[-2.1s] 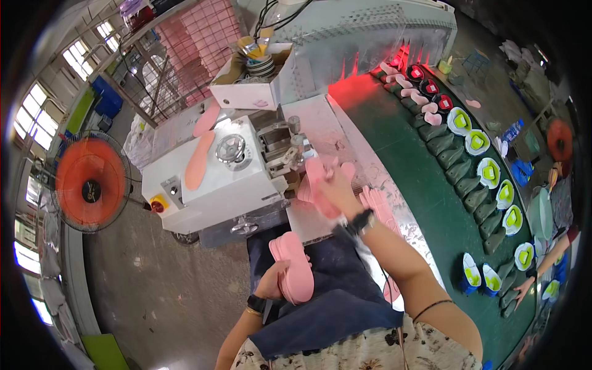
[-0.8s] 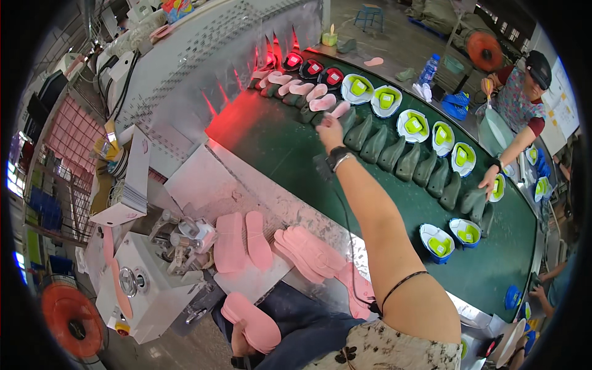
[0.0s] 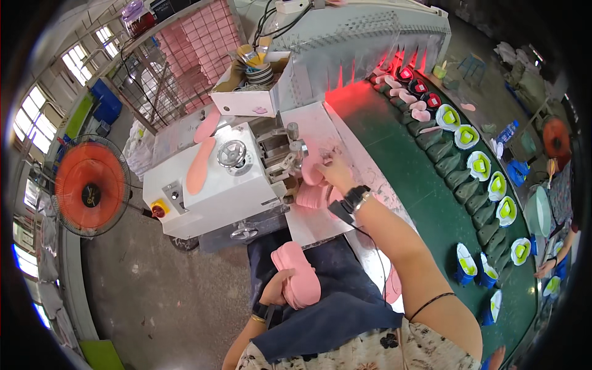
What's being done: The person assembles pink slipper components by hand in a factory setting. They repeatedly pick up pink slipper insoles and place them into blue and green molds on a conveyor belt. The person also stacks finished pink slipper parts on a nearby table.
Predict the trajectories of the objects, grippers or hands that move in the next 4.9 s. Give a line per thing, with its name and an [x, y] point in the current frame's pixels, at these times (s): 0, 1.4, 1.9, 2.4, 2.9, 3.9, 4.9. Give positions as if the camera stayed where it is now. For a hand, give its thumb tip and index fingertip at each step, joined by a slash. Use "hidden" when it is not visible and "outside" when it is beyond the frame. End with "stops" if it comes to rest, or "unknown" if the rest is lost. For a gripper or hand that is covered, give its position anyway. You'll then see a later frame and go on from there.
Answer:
stack of pink insoles: [296, 275] [303, 253] [296, 272] [281, 272] [297, 259] [304, 256] [298, 283]
pink insole: [312, 163] [443, 117] stops
pink insole: hidden [326, 209] [314, 173] [313, 151] [445, 137] [451, 136] [451, 136]
blue shoe upper: hidden hidden hidden [460, 191] [460, 191] [397, 113] [391, 105]
left hand: [294, 272]/[306, 266] [306, 260]/[304, 245] [290, 270]/[304, 262] [271, 270]/[281, 268] [290, 252]/[299, 250] [298, 250]/[305, 245] [294, 282]/[307, 274]
right hand: [315, 163]/[323, 157] [326, 220]/[326, 219] [318, 169]/[325, 159] [313, 156]/[317, 157] [434, 146]/[438, 145] [407, 114]/[420, 117] [324, 163]/[333, 161]

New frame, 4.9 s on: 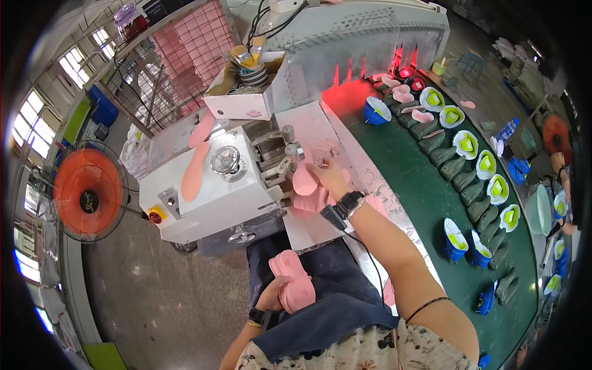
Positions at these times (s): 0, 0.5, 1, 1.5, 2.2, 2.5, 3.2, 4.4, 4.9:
stack of pink insoles: [292, 280] [266, 279] [279, 262] [275, 261] [300, 259] [291, 264] [277, 264] [289, 259] [302, 251]
pink insole: [304, 173] [293, 155] [433, 148] [432, 132] [427, 124] stops
blue shoe upper: [480, 251] [480, 251] [480, 251] [480, 251] [480, 251] [479, 239] [385, 120] stops
blue shoe upper: [487, 299] [487, 299] [487, 299] [487, 299] [488, 278] [481, 273] [408, 142] stops
blue shoe upper: hidden hidden hidden hidden hidden hidden [495, 284] [441, 179] [418, 163]
left hand: [289, 280]/[301, 271] [259, 273]/[269, 271] [271, 252]/[280, 250] [268, 255]/[275, 255] [294, 251]/[306, 249] [283, 258]/[290, 252] [269, 259]/[279, 253] [285, 257]/[293, 248] [299, 255]/[301, 244]
right hand: [312, 166]/[320, 163] [300, 158]/[299, 157] [425, 153]/[431, 152] [416, 130]/[422, 126] [484, 276]/[492, 256] [481, 259]/[481, 253] [396, 134]/[399, 123] [441, 177]/[441, 178] [321, 243]/[326, 234]

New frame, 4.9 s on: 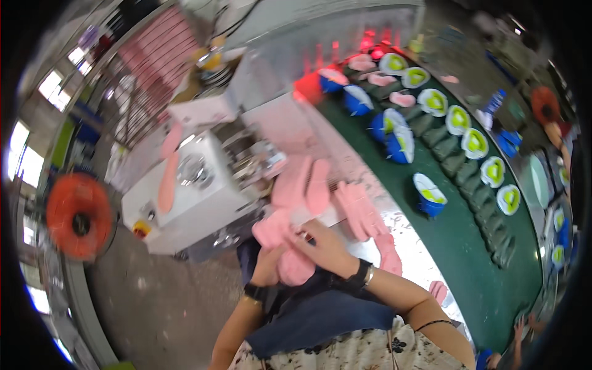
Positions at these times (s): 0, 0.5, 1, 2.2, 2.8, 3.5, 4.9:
stack of pink insoles: [285, 250] [273, 258] [268, 268] [282, 258] [278, 287] [267, 276] [268, 290]
pink insole: [285, 237] [300, 209] [277, 157] [408, 104] stops
pink insole: hidden hidden hidden [282, 234] [275, 150] [362, 121] [421, 111]
left hand: [282, 253]/[284, 243] [271, 250]/[282, 243] [261, 267]/[272, 259] [282, 276]/[281, 257] [275, 286]/[289, 276] [259, 272]/[269, 268] [264, 287]/[276, 280]
right hand: [297, 240]/[302, 230] [301, 210]/[303, 195] [301, 160]/[304, 150] [310, 230]/[314, 233] [298, 167]/[309, 153] [358, 127]/[358, 127] [313, 173]/[315, 160]

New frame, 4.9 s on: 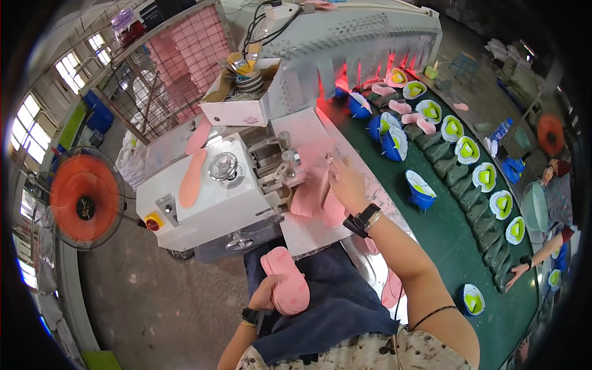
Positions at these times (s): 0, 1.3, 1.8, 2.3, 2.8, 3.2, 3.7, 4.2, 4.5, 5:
stack of pink insoles: [286, 280] [296, 272] [289, 290] [277, 293] [286, 279] [296, 271] [289, 293] [276, 292] [278, 288] [286, 285]
pink insole: [313, 155] [439, 133] stops
pink insole: hidden [305, 249] [312, 172] [312, 146] [445, 153] [446, 143] stops
pink insole: hidden hidden hidden hidden hidden hidden [318, 196] [310, 182] [342, 138] [455, 155]
left hand: [283, 277]/[294, 271] [299, 279]/[304, 269] [285, 287]/[296, 280] [271, 289]/[283, 293] [282, 268]/[294, 275] [297, 270]/[301, 266] [286, 284]/[300, 278] [269, 283]/[284, 282] [271, 278]/[285, 283] [277, 278]/[288, 281]
right hand: [332, 174]/[334, 162] [319, 252]/[319, 249] [316, 179]/[324, 171] [311, 163]/[313, 166] [439, 164]/[444, 163] [343, 212]/[344, 208] [323, 192]/[329, 182] [324, 178]/[326, 175] [341, 153]/[339, 156] [449, 156]/[453, 154]

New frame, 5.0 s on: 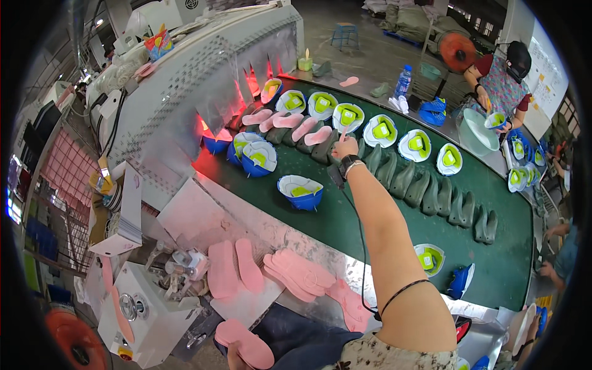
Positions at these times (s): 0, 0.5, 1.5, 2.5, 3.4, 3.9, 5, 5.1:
stack of pink insoles: [245, 344] [246, 337] [247, 358] [245, 345] [255, 361] [244, 361] [258, 348] [251, 356]
pink insole: hidden [234, 310] [202, 274] [358, 139] stops
pink insole: hidden hidden hidden hidden [212, 290] [199, 267] [367, 155] [367, 155]
left hand: [233, 342]/[244, 340] [244, 337]/[247, 330] [233, 355]/[253, 348] [233, 345]/[249, 343] [246, 357]/[257, 347] [234, 358]/[242, 351] [265, 359]/[260, 346] [248, 349]/[256, 341]
right hand: [336, 142]/[341, 137] [250, 310]/[258, 305] [223, 255]/[225, 248] [343, 143]/[350, 140] [227, 261]/[228, 247] [218, 244]/[225, 243] [268, 325]/[269, 319] [264, 319]/[265, 312]

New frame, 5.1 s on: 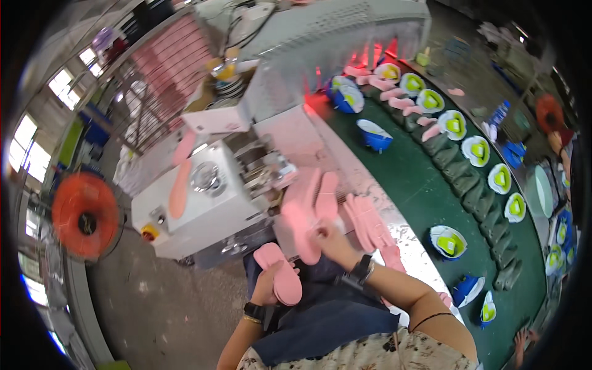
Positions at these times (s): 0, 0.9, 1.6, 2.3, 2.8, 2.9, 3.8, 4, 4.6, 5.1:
stack of pink insoles: [278, 273] [266, 287] [287, 277] [283, 296] [270, 294] [268, 293] [290, 282] [284, 291] [280, 303] [271, 297]
pink insole: [302, 231] [309, 149] [446, 138] stops
pink insole: hidden hidden hidden [302, 193] [296, 176] [298, 152] [458, 151] stops
pink insole: hidden hidden hidden hidden hidden hidden hidden [307, 264] [309, 169] [324, 141]
left hand: [280, 264]/[288, 260] [260, 278]/[275, 280] [284, 276]/[289, 272] [275, 284]/[293, 280] [262, 287]/[272, 283] [263, 289]/[267, 283] [290, 301]/[291, 285] [283, 276]/[297, 276] [272, 290]/[290, 292] [263, 290]/[277, 289]
right hand: [310, 236]/[312, 231] [294, 160]/[295, 166] [402, 135]/[406, 126] [308, 179]/[314, 166] [304, 172]/[312, 168] [297, 163]/[301, 163] [331, 231]/[335, 232] [313, 261]/[318, 260] [325, 186]/[332, 174] [319, 153]/[320, 156]

